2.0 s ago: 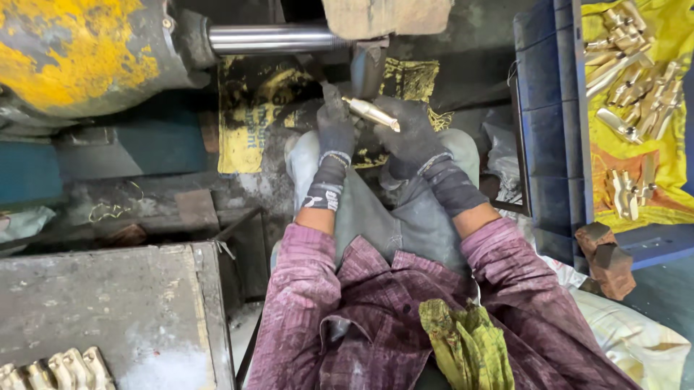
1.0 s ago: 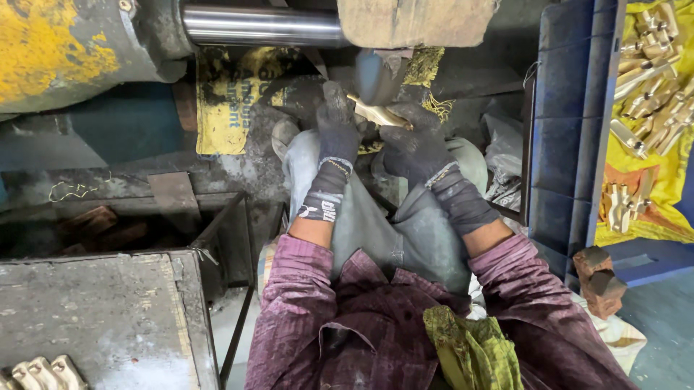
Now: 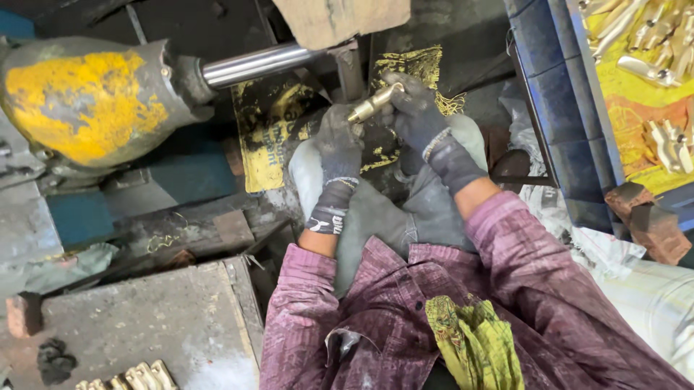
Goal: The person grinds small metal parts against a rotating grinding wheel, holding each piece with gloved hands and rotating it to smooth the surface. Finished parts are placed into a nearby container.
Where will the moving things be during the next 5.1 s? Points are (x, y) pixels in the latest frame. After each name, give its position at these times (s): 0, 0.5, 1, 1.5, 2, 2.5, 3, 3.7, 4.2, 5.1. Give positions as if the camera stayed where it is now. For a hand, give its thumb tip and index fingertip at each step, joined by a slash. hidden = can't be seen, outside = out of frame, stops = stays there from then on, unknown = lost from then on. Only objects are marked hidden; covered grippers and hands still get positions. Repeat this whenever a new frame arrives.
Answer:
brass handle piece: (374, 103) (368, 99) (366, 101) (361, 103) (390, 159) (384, 165) (374, 117) (381, 107) (371, 113) (367, 103)
left hand: (349, 130)/(349, 109) (350, 127)/(344, 128) (344, 122)/(333, 118) (339, 134)/(323, 109) (378, 137)/(383, 115) (364, 134)/(369, 113) (338, 98)/(356, 106) (362, 106)/(352, 102) (336, 91)/(353, 100) (336, 91)/(350, 90)
right hand: (394, 89)/(384, 76) (383, 85)/(375, 75) (382, 80)/(378, 77) (380, 79)/(375, 86) (389, 195)/(397, 148) (378, 208)/(392, 152) (389, 141)/(385, 109) (389, 116)/(386, 97) (383, 118)/(378, 100) (380, 109)/(375, 94)

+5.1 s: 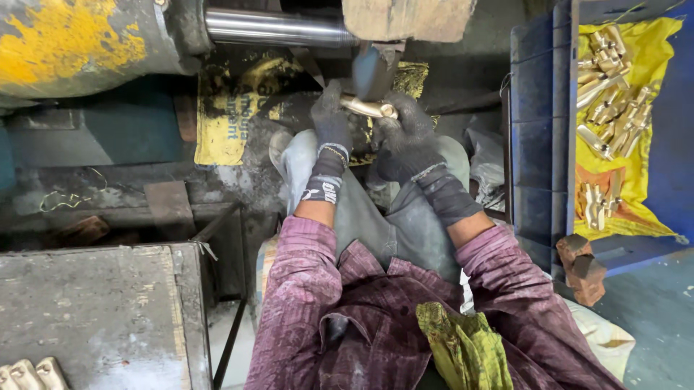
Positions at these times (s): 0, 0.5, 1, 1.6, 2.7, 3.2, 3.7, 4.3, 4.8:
brass handle piece: (368, 107) (367, 107) (367, 109) (369, 109) (354, 105) (354, 105) (359, 106) (354, 110) (379, 172)
left hand: (335, 84)/(347, 86) (335, 96)/(344, 95) (342, 107)/(339, 97) (334, 83)/(354, 105) (322, 135)/(314, 131) (308, 117)/(325, 117) (322, 119)/(325, 113) (327, 102)/(331, 104) (359, 118)/(374, 114)
right hand: (383, 119)/(383, 103) (381, 110)/(385, 113) (383, 109)/(384, 103) (397, 106)/(393, 104) (390, 87)/(387, 74) (384, 84)/(378, 78) (388, 90)/(383, 78) (388, 86)/(381, 86) (381, 222)/(397, 180)

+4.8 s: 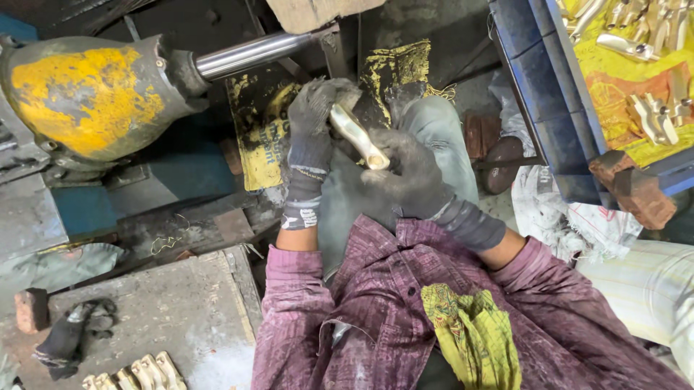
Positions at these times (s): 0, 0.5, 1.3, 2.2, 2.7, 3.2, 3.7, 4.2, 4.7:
brass handle piece: (358, 136) (357, 133) (370, 137) (358, 82) (360, 82) (338, 114) (350, 116) (368, 115) (377, 83)
small brown polishing compound block: (633, 186) (633, 186) (432, 162) (354, 105) (346, 95) (501, 116) (635, 185) stops
left hand: (330, 97)/(342, 89) (341, 95)/(344, 79) (342, 130)/(352, 123) (323, 86)/(334, 90) (322, 89)/(329, 86) (315, 136)/(309, 110) (324, 144)/(320, 138) (331, 101)/(350, 104) (363, 109)/(354, 94)
right hand: (367, 179)/(371, 138) (365, 176)/(367, 128) (426, 174)/(441, 125) (348, 122)/(358, 88) (336, 111)/(347, 105) (486, 135)/(515, 117) (613, 190)/(646, 206) (397, 140)/(397, 103) (381, 92)/(381, 81)

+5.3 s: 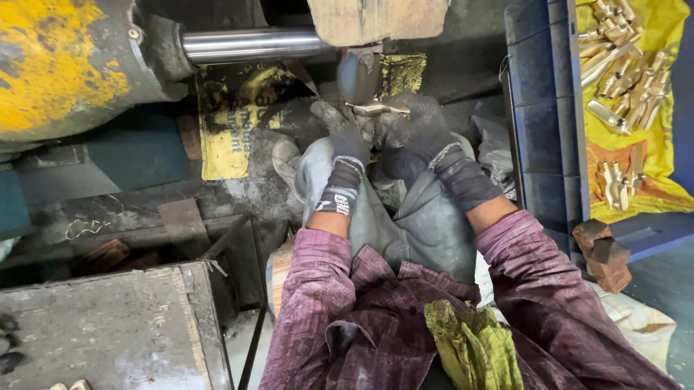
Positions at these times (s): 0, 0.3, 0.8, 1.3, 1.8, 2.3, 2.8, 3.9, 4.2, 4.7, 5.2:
brass handle piece: (377, 109) (376, 112) (369, 112) (371, 114) (352, 125) (313, 119) (315, 118) (330, 121) (334, 118) (394, 134) (377, 158)
left hand: (362, 134)/(357, 128) (366, 139)/(359, 133) (365, 128)/(355, 128) (363, 138)/(355, 125) (315, 120)/(326, 119) (292, 141)/(283, 114) (304, 146)/(290, 123) (325, 138)/(311, 110) (323, 140)/(311, 115) (362, 159)/(359, 133) (335, 151)/(338, 122)
right hand: (384, 118)/(384, 108) (379, 118)/(380, 103) (370, 117)/(375, 111) (369, 117)/(371, 108) (359, 138)/(358, 124) (321, 130)/(316, 120) (321, 132)/(314, 128) (332, 128)/(334, 122) (339, 123)/(345, 112) (381, 163)/(390, 141) (388, 195)/(392, 158)

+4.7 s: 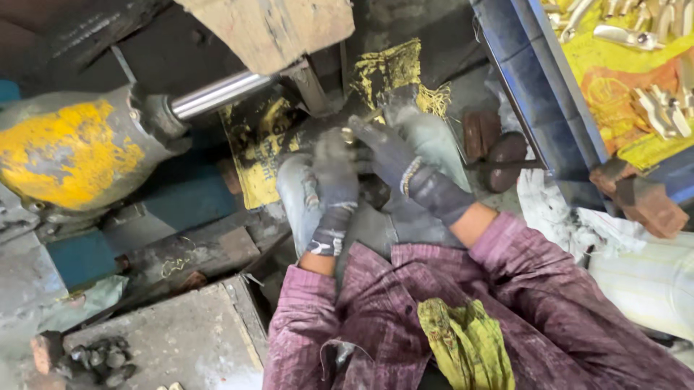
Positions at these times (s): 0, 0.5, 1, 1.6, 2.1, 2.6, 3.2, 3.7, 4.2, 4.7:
brass handle piece: (363, 126) (362, 151) (367, 122) (365, 112) (364, 114) (357, 120) (347, 122) (337, 123) (317, 133) (306, 131)
left hand: (345, 156)/(336, 134) (335, 155)/(330, 128) (344, 136)/(342, 126) (355, 133)/(340, 114) (363, 133)/(353, 133) (363, 147)/(349, 141) (347, 140)/(329, 126) (306, 121)/(316, 115) (297, 161)/(290, 136) (287, 145)/(271, 132)
right hand: (355, 156)/(355, 134) (362, 183)/(358, 149) (366, 143)/(362, 118) (359, 129)/(355, 104) (353, 126)/(349, 106) (343, 129)/(345, 113) (330, 127)/(329, 110) (338, 137)/(341, 123) (323, 148)/(320, 131) (308, 144)/(320, 138)

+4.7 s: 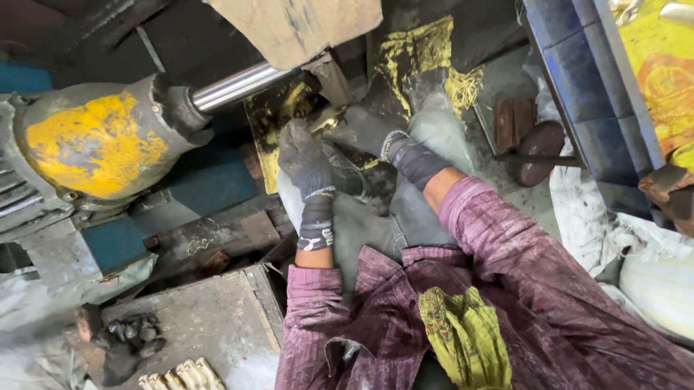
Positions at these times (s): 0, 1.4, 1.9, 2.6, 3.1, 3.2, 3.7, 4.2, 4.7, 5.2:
brass handle piece: (327, 121) (334, 123) (332, 127) (353, 121) (374, 134) (372, 131) (366, 127) (370, 125) (364, 115) (359, 157)
left hand: (308, 135)/(292, 122) (320, 132)/(315, 124) (316, 131)/(309, 119) (334, 129)/(329, 124) (363, 118)/(361, 114) (367, 118)/(365, 113) (371, 118)/(364, 110) (371, 129)/(360, 119) (361, 110)/(346, 98) (335, 175)/(325, 150)
right hand: (329, 135)/(342, 128) (334, 137)/(335, 135) (333, 139)/(338, 140) (365, 133)/(369, 111) (364, 159)/(366, 135) (362, 154)/(366, 127) (350, 142)/(357, 121) (346, 132)/(354, 117) (347, 122)/(359, 120) (370, 185)/(358, 151)

